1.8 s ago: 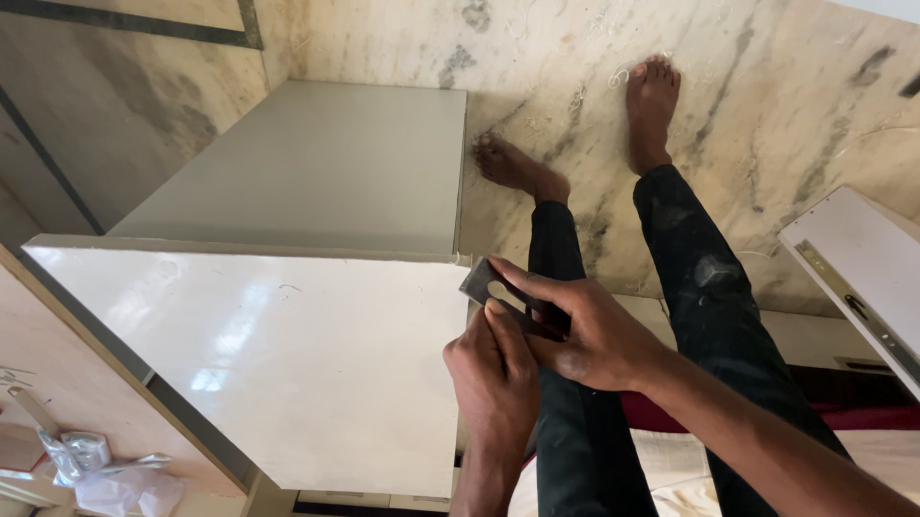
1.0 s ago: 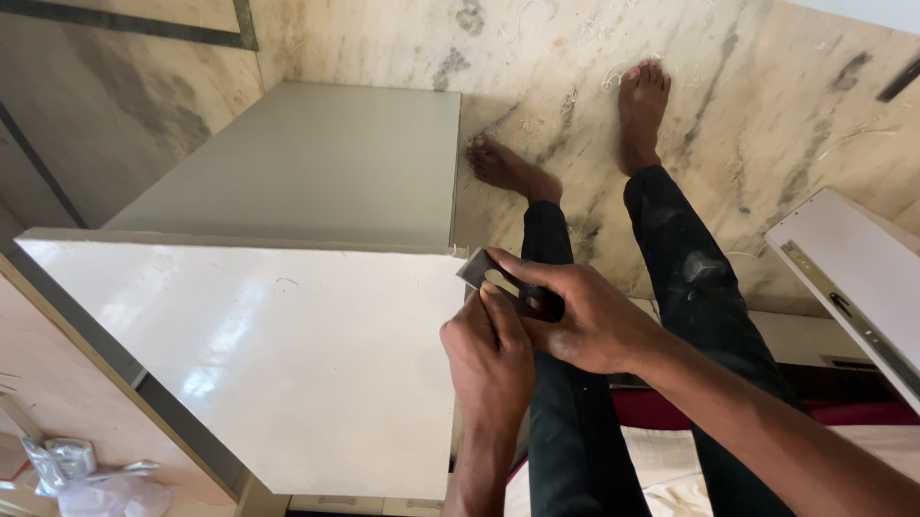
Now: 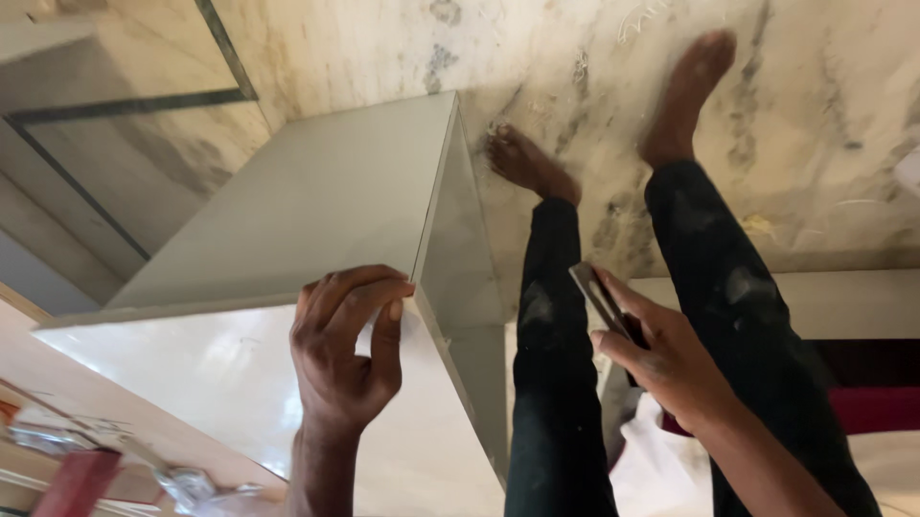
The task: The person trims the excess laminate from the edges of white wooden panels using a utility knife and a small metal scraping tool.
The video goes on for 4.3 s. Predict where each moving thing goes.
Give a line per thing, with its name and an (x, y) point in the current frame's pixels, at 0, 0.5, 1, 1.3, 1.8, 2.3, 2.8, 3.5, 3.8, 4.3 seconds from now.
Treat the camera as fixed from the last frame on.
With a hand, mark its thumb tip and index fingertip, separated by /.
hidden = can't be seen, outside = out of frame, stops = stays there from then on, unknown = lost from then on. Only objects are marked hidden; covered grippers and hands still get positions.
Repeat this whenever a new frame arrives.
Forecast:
flat slotted metal scraper blade: (609, 309) (613, 305) (715, 281) (563, 274) (647, 297) (731, 320) (743, 303) (804, 461) (631, 449) (544, 365)
left hand: (397, 295)/(408, 294) (412, 322)/(410, 289) (404, 351)/(403, 325) (344, 379)/(337, 353) (324, 301)/(315, 285) (480, 210)/(454, 197) (340, 177)/(366, 145) (351, 384)/(334, 346) (376, 426)/(352, 387) (386, 352)/(365, 309)
right hand: (596, 337)/(602, 279) (602, 330)/(605, 273) (692, 292)/(713, 215) (684, 306)/(718, 236) (588, 341)/(610, 265) (722, 326)/(749, 272) (732, 309)/(776, 242) (797, 461)/(842, 358) (597, 476)/(631, 370) (545, 405)/(538, 312)

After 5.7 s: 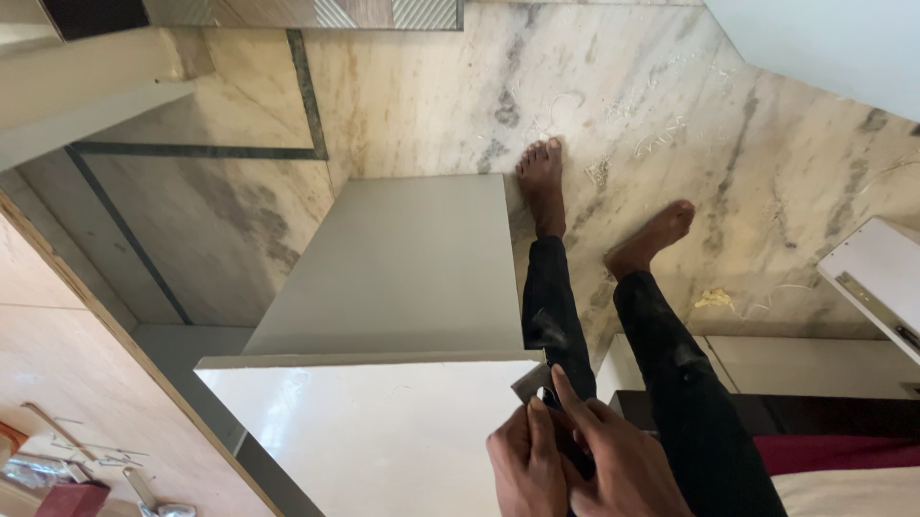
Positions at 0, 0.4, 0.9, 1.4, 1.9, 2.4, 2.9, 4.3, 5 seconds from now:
flat slotted metal scraper blade: (552, 408) (554, 416) (546, 411) (536, 404) (568, 446) (657, 429) (639, 423) (560, 403) (564, 403)
left hand: (533, 402)/(563, 433) (535, 405)/(565, 430) (527, 396)/(562, 429) (518, 392)/(547, 435) (545, 434)/(572, 461) (521, 359)/(524, 347) (520, 347)/(523, 356) (546, 383)/(566, 427) (551, 382)/(571, 428)
right hand: (560, 459)/(563, 364) (562, 466)/(561, 362) (562, 467)/(551, 363) (544, 451)/(539, 356) (571, 502)/(584, 399) (640, 460)/(660, 375) (628, 458)/(634, 374) (557, 452)/(573, 361) (563, 453)/(582, 364)

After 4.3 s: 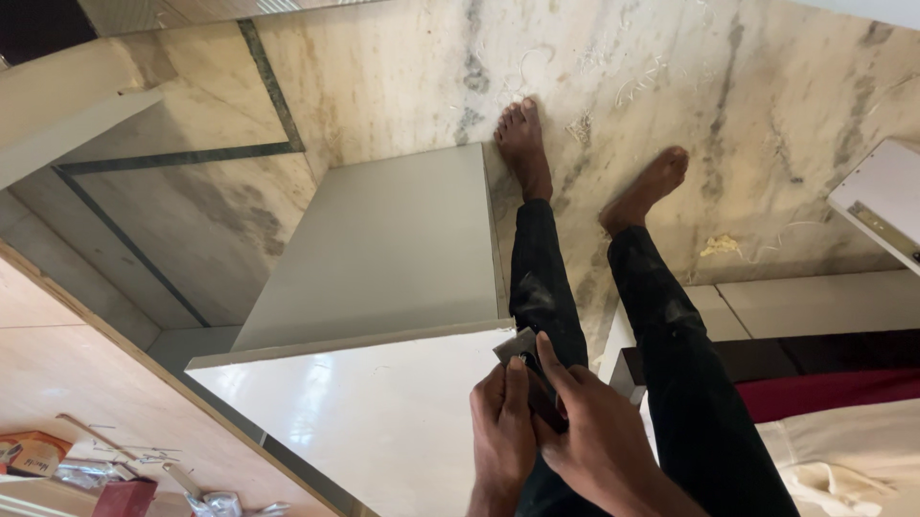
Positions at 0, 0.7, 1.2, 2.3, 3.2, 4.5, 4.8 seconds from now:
flat slotted metal scraper blade: (532, 376) (535, 376) (535, 374) (546, 398) (546, 398) (555, 426) (547, 425)
left hand: (515, 358)/(539, 399) (519, 357)/(542, 401) (519, 356)/(539, 398) (525, 360)/(534, 403) (525, 357)/(538, 404) (541, 412)/(546, 450) (542, 414)/(548, 457)
right hand: (533, 425)/(545, 333) (538, 425)/(553, 335) (533, 421)/(549, 328) (552, 384)/(539, 350) (551, 383)/(534, 352) (572, 429)/(568, 389) (557, 488)/(548, 375)

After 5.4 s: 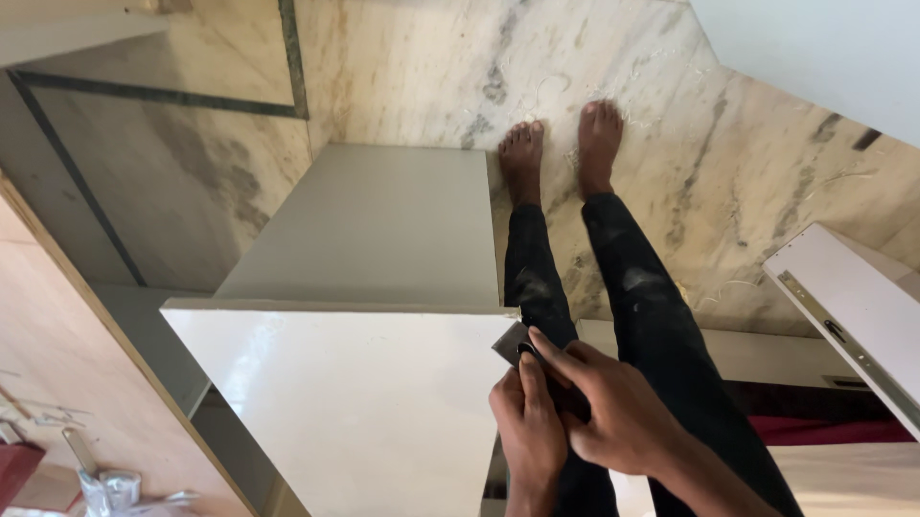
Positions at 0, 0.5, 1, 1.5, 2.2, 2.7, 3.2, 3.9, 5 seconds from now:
flat slotted metal scraper blade: (538, 366) (540, 367) (562, 382) (542, 360) (536, 360) (536, 355) (541, 365) (531, 344) (520, 341)
left hand: (526, 358)/(560, 392) (527, 354)/(565, 387) (535, 354)/(567, 391) (527, 353)/(560, 387) (524, 352)/(562, 390) (521, 346)/(563, 381) (526, 351)/(558, 389) (520, 342)/(549, 385) (508, 336)/(531, 374)
right hand: (565, 416)/(534, 327) (586, 406)/(530, 327) (572, 409)/(552, 330) (567, 380)/(530, 316) (579, 382)/(530, 326) (577, 374)/(529, 320) (573, 383)/(540, 322) (564, 380)/(539, 317) (539, 365)/(526, 319)

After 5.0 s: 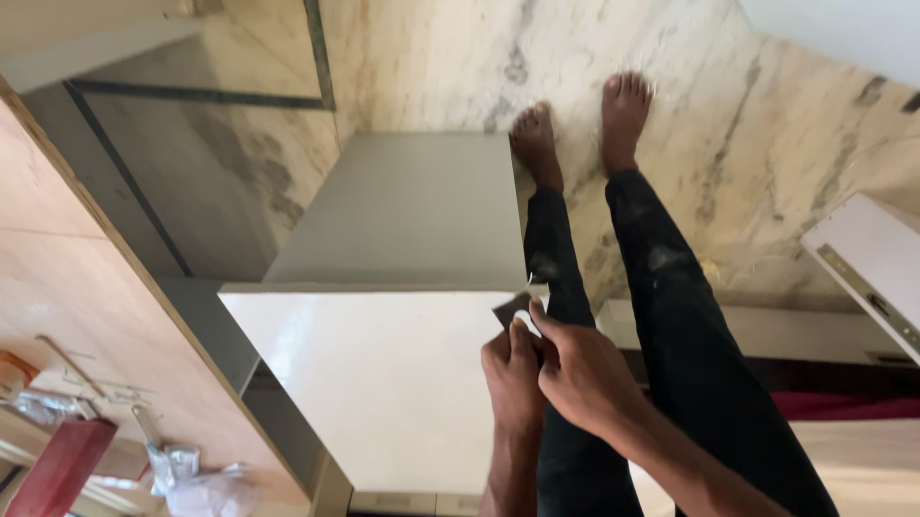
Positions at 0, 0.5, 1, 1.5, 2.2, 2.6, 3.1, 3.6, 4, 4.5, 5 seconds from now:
flat slotted metal scraper blade: (528, 322) (525, 327) (518, 314) (542, 346) (513, 325) (513, 330) (502, 327) (483, 311) (485, 333) (476, 326) (473, 319)
left hand: (516, 317)/(539, 353) (514, 320)/(534, 357) (507, 312)/(528, 345) (532, 335)/(555, 380) (504, 317)/(528, 362) (502, 320)/(525, 357) (493, 321)/(514, 353) (473, 316)/(496, 349) (475, 328)/(498, 359) (467, 323)/(491, 361) (465, 316)/(494, 353)
right hand: (546, 345)/(533, 301) (541, 346)/(530, 304) (536, 336)/(525, 297) (566, 372)/(548, 304) (543, 350)/(516, 294) (538, 354)/(515, 303) (526, 350)/(511, 306) (501, 347)/(491, 299) (505, 362)/(497, 314) (496, 347)/(484, 299) (497, 338)/(482, 296)

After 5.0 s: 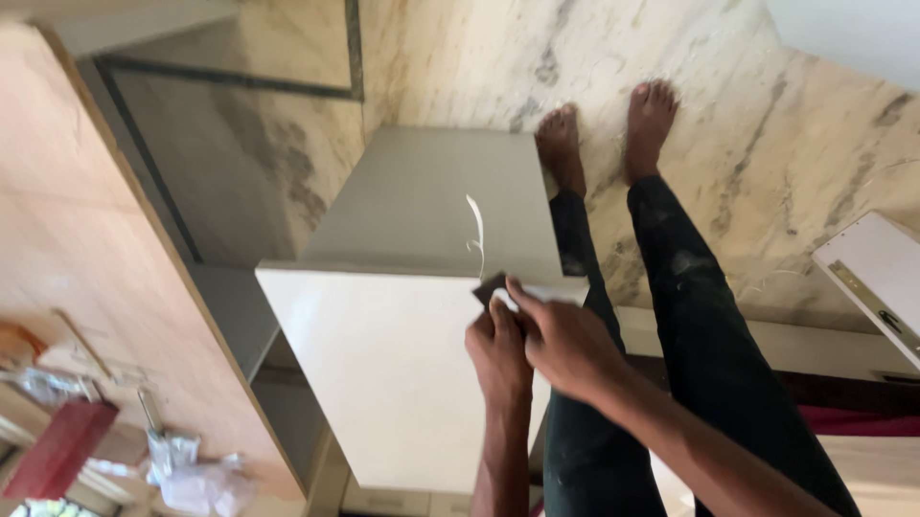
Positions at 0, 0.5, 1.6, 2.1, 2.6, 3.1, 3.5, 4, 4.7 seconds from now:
flat slotted metal scraper blade: (506, 302) (703, 298) (546, 310) (560, 309) (552, 306) (536, 299) (537, 309) (518, 294) (562, 309)
left hand: (498, 298)/(526, 336) (495, 332)/(491, 277) (530, 298)/(560, 338) (545, 299)/(580, 339) (534, 299)/(568, 337) (521, 296)/(553, 326) (516, 290)/(543, 317) (508, 290)/(543, 318) (548, 301)/(580, 334)
right hand: (531, 320)/(515, 279) (686, 338)/(701, 273) (573, 352)/(544, 289) (600, 351)/(558, 293) (585, 345)/(564, 311) (566, 341)/(537, 292) (557, 332)/(526, 281) (551, 335)/(532, 290) (603, 343)/(562, 288)

